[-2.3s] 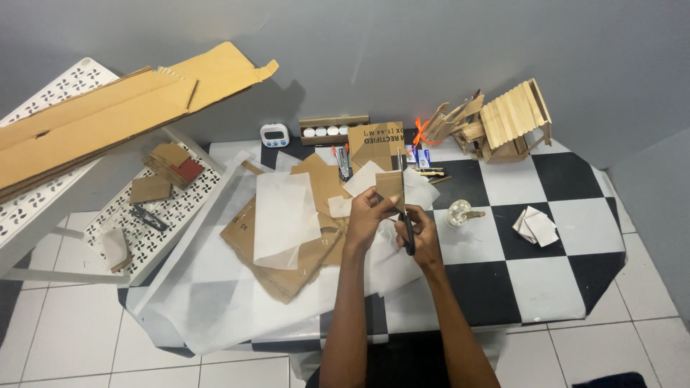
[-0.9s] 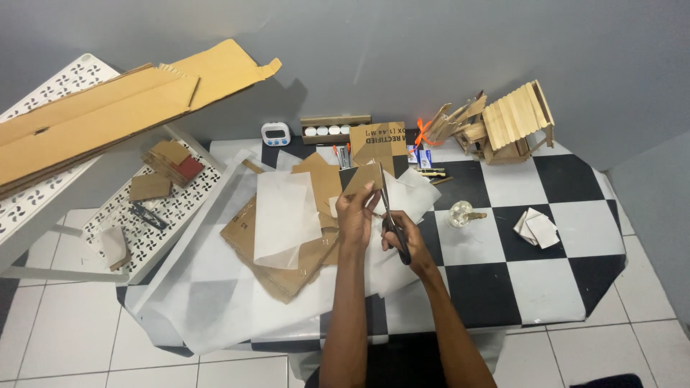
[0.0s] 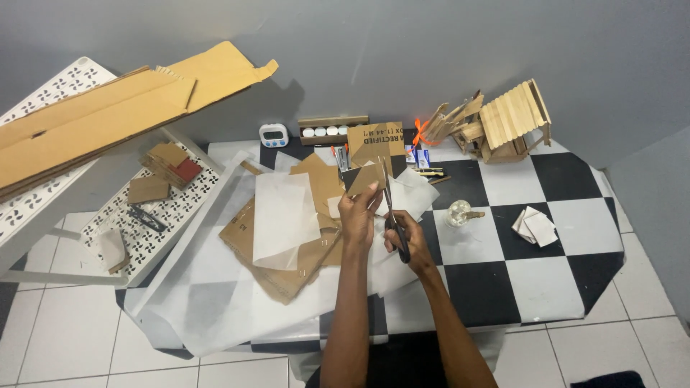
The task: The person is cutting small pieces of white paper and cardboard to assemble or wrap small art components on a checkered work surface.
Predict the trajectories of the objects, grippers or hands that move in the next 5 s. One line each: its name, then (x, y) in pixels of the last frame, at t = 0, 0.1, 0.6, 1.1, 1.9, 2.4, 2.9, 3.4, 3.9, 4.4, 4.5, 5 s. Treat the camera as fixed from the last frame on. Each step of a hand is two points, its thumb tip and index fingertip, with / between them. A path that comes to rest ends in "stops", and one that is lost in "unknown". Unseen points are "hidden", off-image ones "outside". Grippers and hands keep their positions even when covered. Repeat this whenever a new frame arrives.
black-handled scissors: (391, 213) (390, 213) (391, 213) (389, 212) (395, 207) (405, 203) (410, 191) stops
small cardboard piece with white paper face: (365, 180) (365, 180) (366, 181) (366, 182) (370, 185) (373, 184) (377, 189) (400, 198) (406, 204) (396, 213) (394, 213) (391, 215)
left hand: (377, 185)/(367, 177) (379, 185)/(367, 176) (383, 187)/(365, 176) (382, 186)/(365, 175) (388, 188)/(372, 177) (391, 190)/(375, 179) (380, 193)/(378, 191) (392, 207)/(399, 195) (397, 220)/(393, 212) (381, 217)/(382, 216) stops
right hand: (385, 231)/(383, 216) (384, 231)/(382, 217) (385, 229)/(382, 216) (383, 229)/(382, 217) (386, 225)/(387, 213) (394, 214)/(398, 202) (406, 217)/(420, 198) (400, 204)/(401, 202) (405, 214)/(406, 207) (400, 220)/(401, 210) (397, 220)/(400, 212) (393, 219)/(397, 210)

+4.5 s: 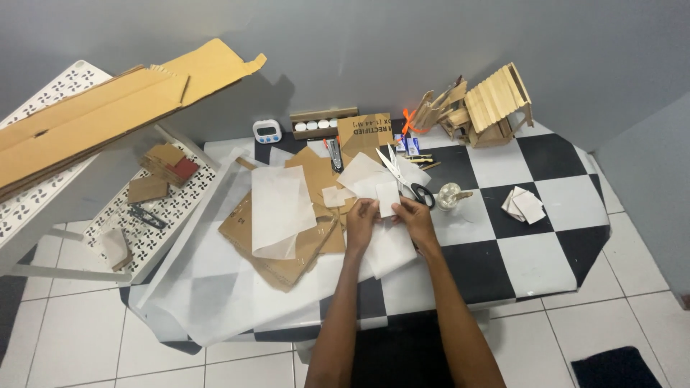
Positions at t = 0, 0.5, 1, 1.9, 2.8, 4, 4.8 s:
small cardboard piece with white paper face: (388, 198) (385, 200) (386, 197) (389, 205) (400, 196) (537, 193) (518, 187)
left hand: (376, 202)/(376, 202) (375, 199)/(376, 203) (385, 198)/(381, 194) (374, 202)/(376, 195) (391, 200)/(383, 184) (514, 216)/(521, 192) (496, 206)/(497, 210)
right hand: (392, 205)/(394, 197) (388, 204)/(391, 195) (389, 203)/(392, 194) (401, 210)/(401, 201) (414, 203)/(419, 187) (539, 209)/(554, 198) (502, 195)/(501, 176)

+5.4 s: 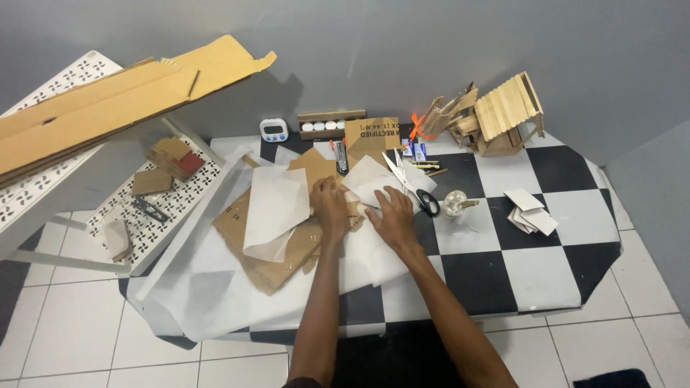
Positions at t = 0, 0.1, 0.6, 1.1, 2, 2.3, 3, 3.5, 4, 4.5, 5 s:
small brown cardboard rectangle: hidden hidden (335, 172) (356, 137) (353, 179) (356, 177) (359, 177) (369, 179) hidden hidden hidden
translucent white paper sheet: (381, 180) (381, 180) (379, 181) (399, 133) (381, 184) (380, 175) (414, 180) (417, 177) stops
left hand: (337, 190)/(332, 177) (341, 192)/(334, 179) (343, 171)/(338, 169) (356, 124)/(353, 124) (368, 180)/(368, 173) (377, 184)/(377, 176) (379, 187)/(372, 174) (383, 190)/(363, 171) (383, 191)/(376, 182) stops
right hand: (367, 209)/(376, 192) (368, 205)/(375, 188) (391, 176)/(386, 171) (422, 123)/(421, 120) (392, 216)/(393, 208) (400, 196)/(393, 199) (384, 197)/(393, 178) (388, 192)/(396, 179) (392, 192)/(399, 178) stops

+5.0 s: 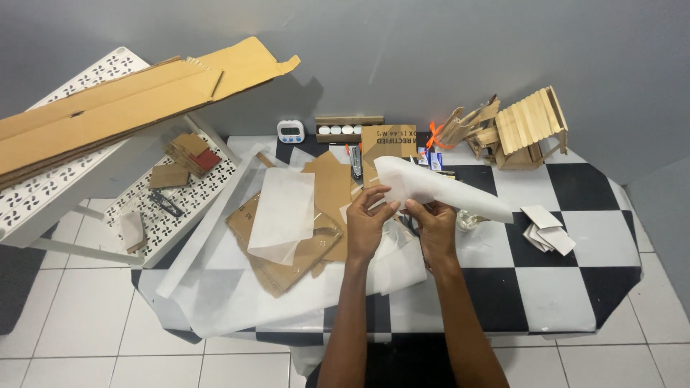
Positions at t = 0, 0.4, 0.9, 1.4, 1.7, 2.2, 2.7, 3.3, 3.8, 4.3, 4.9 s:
black-handled scissors: (419, 206) (419, 206) (419, 206) (419, 206) (419, 206) (421, 198) (411, 208) (395, 225) (401, 220) stops
small brown cardboard rectangle: hidden hidden hidden hidden hidden (377, 93) (368, 164) (365, 174) (374, 179) stops
translucent white paper sheet: (434, 188) (435, 188) (432, 184) (430, 182) (424, 180) (374, 76) (379, 145) (369, 156) (372, 160) stops
left hand: (394, 203)/(385, 187) (388, 197)/(386, 183) (391, 192)/(387, 181) (397, 198)/(386, 178) (394, 197)/(381, 174) (393, 101)/(379, 73) (381, 164)/(364, 143) (375, 179)/(357, 158) (383, 188)/(367, 166) stops
right hand: (404, 202)/(415, 186) (406, 199)/(417, 183) (403, 194)/(411, 180) (402, 192)/(408, 186) (408, 190)/(409, 190) (416, 218)/(427, 202) (418, 223)/(415, 207) (400, 249)/(394, 227) (401, 238)/(401, 214) stops

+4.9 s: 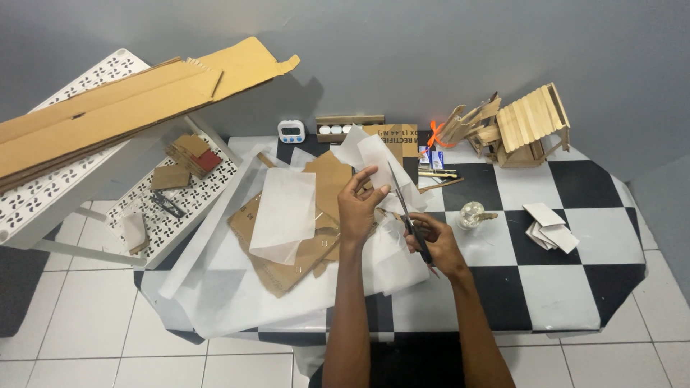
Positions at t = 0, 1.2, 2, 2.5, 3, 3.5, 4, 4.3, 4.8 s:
black-handled scissors: (406, 213) (410, 207) (413, 206) (412, 205) (414, 208) (425, 204) (437, 210) (431, 211) (424, 211)
small brown cardboard rectangle: (378, 179) (393, 186) (399, 191) (398, 190) (398, 192) (408, 198) (387, 195) (375, 192) (377, 199)
translucent white paper sheet: (377, 162) (387, 167) (393, 170) (392, 168) (389, 166) (394, 173) (416, 192) stops
left hand: (387, 189)/(372, 166) (399, 200)/(389, 171) (403, 208)/(395, 175) (404, 208)/(396, 173) (402, 210)/(395, 176) (409, 222)/(409, 185) (381, 219)/(387, 186) (368, 208)/(382, 176) (366, 217)/(387, 186)
right hand: (403, 241)/(404, 216) (407, 227)/(405, 210) (409, 222)/(406, 205) (406, 225)/(408, 207) (408, 228)/(410, 211) (424, 223)/(416, 203) (436, 234)/(430, 209) (438, 233)/(428, 212) (436, 237)/(424, 215)

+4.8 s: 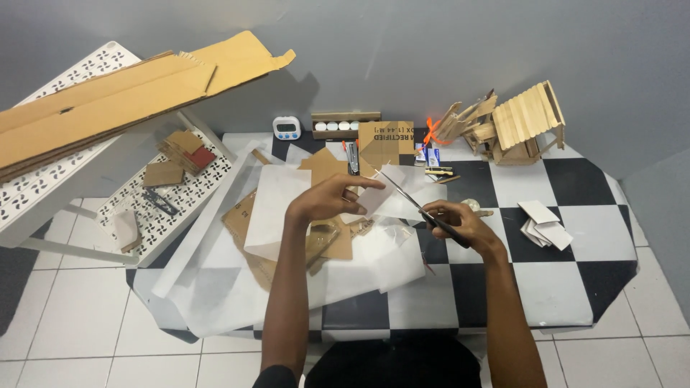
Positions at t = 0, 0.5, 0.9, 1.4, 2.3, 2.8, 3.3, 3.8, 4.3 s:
black-handled scissors: (422, 209) (427, 212) (427, 212) (427, 212) (424, 213) (415, 214) (420, 232) stops
small brown cardboard rectangle: (373, 197) (376, 198) (376, 199) (378, 200) (378, 204) (377, 195) (400, 211) (394, 201) (388, 198)
left hand: (362, 215)/(384, 184) (366, 214)/(389, 184) (365, 213)/(390, 184) (365, 215)/(392, 185) (367, 218)/(391, 189) (381, 216)/(378, 187) (401, 224)/(401, 199) (400, 217)/(395, 207) (396, 214)/(392, 206)
right hand: (432, 235)/(420, 213) (429, 235)/(420, 211) (429, 236)/(420, 211) (430, 239)/(421, 214) (420, 236)/(415, 217) (419, 226)/(415, 211) (403, 213)/(408, 211) (412, 209)/(418, 203) (458, 229)/(481, 224)

